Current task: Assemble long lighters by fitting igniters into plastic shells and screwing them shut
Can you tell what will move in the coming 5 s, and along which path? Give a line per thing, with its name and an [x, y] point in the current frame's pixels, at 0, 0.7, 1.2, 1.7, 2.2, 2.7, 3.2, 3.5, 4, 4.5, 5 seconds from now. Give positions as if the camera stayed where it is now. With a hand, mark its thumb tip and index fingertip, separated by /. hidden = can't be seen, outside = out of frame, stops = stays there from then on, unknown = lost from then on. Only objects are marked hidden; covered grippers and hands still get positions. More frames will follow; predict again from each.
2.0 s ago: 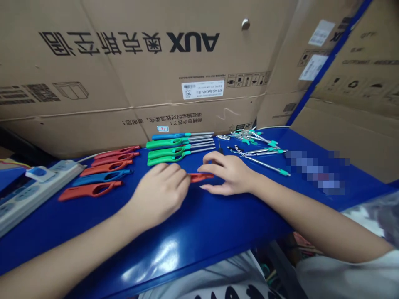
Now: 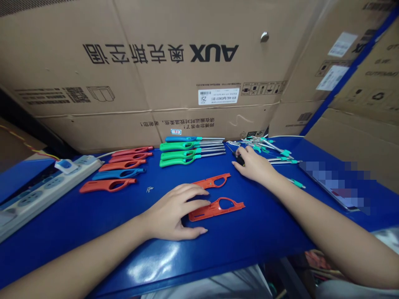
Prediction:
red lighter shell half (base): [214, 209] [214, 209] [214, 209] [214, 209] [216, 207] [204, 199] stops
black and yellow screwdriver: [239, 156] [243, 155] [240, 157] [248, 160] stops
metal nozzle tube with green tip and wires: [291, 181] [291, 181] [291, 181] [291, 181] [298, 177] [288, 161] [216, 178] [215, 180] [224, 192] [224, 191] [218, 195]
left hand: [204, 231]/[212, 205] [184, 168]/[187, 164] [175, 147]/[174, 145] [181, 150]/[180, 148] [208, 218]/[213, 201] [193, 205]/[199, 198] [197, 194]/[197, 177] [191, 194]/[195, 179] [193, 194]/[199, 191] [192, 197]/[198, 196] [194, 199]/[197, 199]
right hand: [235, 162]/[237, 156] [239, 157]/[242, 153] [235, 159]/[235, 158] [260, 150]/[257, 148] [275, 170]/[274, 169] [256, 153]/[257, 152] [222, 183]/[220, 180] [220, 183]/[218, 183] [224, 200]/[220, 202] [226, 195]/[226, 196] [228, 196]/[230, 200]

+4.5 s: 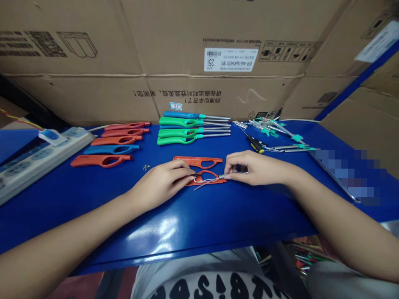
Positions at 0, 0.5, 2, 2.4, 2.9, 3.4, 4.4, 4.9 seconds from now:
metal nozzle tube with green tip and wires: [231, 175] [225, 179] [223, 180] [222, 180] [220, 181] [221, 180] [222, 181] [220, 183]
left hand: [191, 178]/[197, 178] [193, 180]/[196, 180] [195, 181]/[197, 181] [194, 181]/[197, 180] [194, 180]/[196, 180] [193, 188]/[194, 176] [190, 189]/[204, 183] [188, 191]/[202, 185]
right hand: [228, 178]/[228, 179] [230, 180]/[232, 183] [229, 180]/[232, 184] [227, 182]/[231, 184] [219, 180]/[223, 179] [218, 184]/[218, 183] [219, 187]/[220, 186] [217, 189]/[218, 188]

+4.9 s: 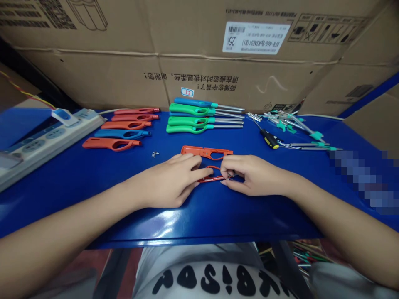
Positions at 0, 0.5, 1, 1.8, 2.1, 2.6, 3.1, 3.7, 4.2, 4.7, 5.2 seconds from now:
red lighter shell half (base): [208, 175] [209, 170] [212, 170] [217, 168] [217, 169] [217, 169] [217, 168] [218, 168] [217, 168] [217, 169] [208, 171]
metal nozzle tube with green tip and wires: [232, 175] [234, 173] [238, 174] [254, 167] [254, 167] [254, 167] [254, 167] [254, 167] [254, 167] [254, 167] [260, 156]
small green plastic trigger: hidden hidden hidden hidden [290, 123] [268, 120] [243, 148] [243, 149] stops
left hand: [197, 181]/[211, 177] [203, 176]/[208, 169] [205, 176]/[209, 169] [205, 177]/[217, 176] [206, 177]/[217, 175] [206, 177]/[216, 176] [206, 177]/[220, 176] [207, 177]/[218, 175] [207, 176]/[216, 175] [207, 176]/[215, 175] [206, 176]/[216, 169]
right hand: [227, 182]/[228, 181] [231, 180]/[233, 179] [240, 182]/[232, 181] [287, 129]/[280, 126] [282, 129]/[282, 125] [267, 126]/[269, 123] [247, 151]/[242, 150] [241, 152]/[240, 151] [244, 152]/[245, 148] [245, 158]/[249, 149] [222, 175]/[220, 175]

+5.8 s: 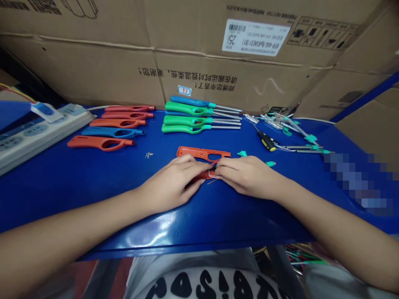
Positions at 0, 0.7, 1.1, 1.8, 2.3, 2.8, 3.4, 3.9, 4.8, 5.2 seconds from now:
red lighter shell half (base): [206, 174] [211, 173] [211, 173] [214, 171] [217, 170] [217, 170] [205, 174] [199, 176] stops
metal nozzle tube with green tip and wires: [264, 164] [268, 168] [239, 176] [238, 174] [268, 163] stops
small green plastic trigger: [242, 154] [242, 154] [242, 154] [242, 154] [242, 154] [235, 157] [219, 170] [214, 172] [212, 174] [211, 174]
left hand: [203, 180]/[214, 171] [205, 180]/[214, 181] [205, 181]/[214, 180] [205, 181]/[215, 177] [205, 181]/[215, 178] [205, 179]/[215, 175] [206, 181]/[213, 171] [206, 181]/[211, 171] [205, 182]/[212, 172] [205, 182]/[215, 169]
right hand: [220, 175]/[219, 176] [220, 176]/[217, 180] [224, 178]/[220, 180] [228, 178]/[226, 179] [254, 146]/[258, 139] [242, 160]/[242, 162] [233, 168]/[227, 172] [225, 172]/[223, 176] [223, 176]/[222, 181] [225, 176]/[224, 180]

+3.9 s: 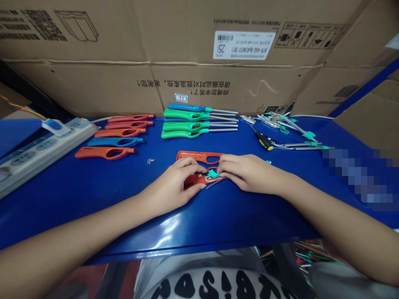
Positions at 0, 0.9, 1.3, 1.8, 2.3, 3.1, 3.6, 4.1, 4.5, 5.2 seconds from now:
red lighter shell half (base): [198, 179] [197, 180] [198, 181] [206, 179] [205, 178] [205, 176] [210, 175] [211, 175] [217, 176] [210, 177]
metal nozzle tube with green tip and wires: [267, 163] [267, 163] [267, 163] [267, 163] [267, 163] [232, 175] [272, 168] stops
left hand: [205, 183]/[209, 174] [204, 184]/[210, 174] [204, 184]/[213, 171] [204, 186]/[213, 176] [204, 186]/[209, 176] [203, 184]/[210, 183] [197, 182]/[209, 173] [199, 181]/[209, 170] [197, 183]/[216, 173] [200, 182]/[214, 168]
right hand: [223, 174]/[222, 178] [221, 177]/[221, 182] [223, 177]/[223, 182] [221, 182]/[217, 181] [223, 184]/[227, 186] [225, 182]/[225, 181] [266, 128]/[261, 123] [284, 129]/[281, 126] [271, 127]/[273, 126] [270, 125]/[270, 124]

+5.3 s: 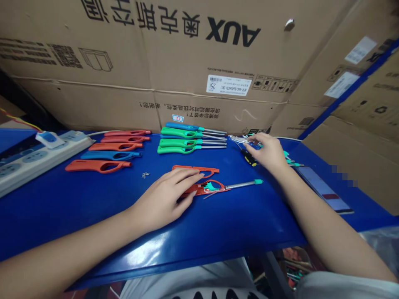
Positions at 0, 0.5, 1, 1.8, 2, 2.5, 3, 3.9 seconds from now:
small silver igniter rod: [244, 140] [196, 186] [195, 183] [196, 178] [194, 176] [192, 180] [192, 182] [193, 184]
left hand: [193, 191]/[206, 176] [198, 191]/[204, 190] [199, 188]/[204, 189] [195, 178]/[200, 185] [195, 177]/[199, 182] [198, 181]/[196, 186] [199, 182]/[196, 188] [200, 184]/[196, 190]
right hand: [245, 145]/[245, 144] [207, 191]/[205, 185] [207, 184]/[208, 184] [204, 184]/[208, 182] [205, 183]/[205, 183] [205, 182]/[205, 184] stops

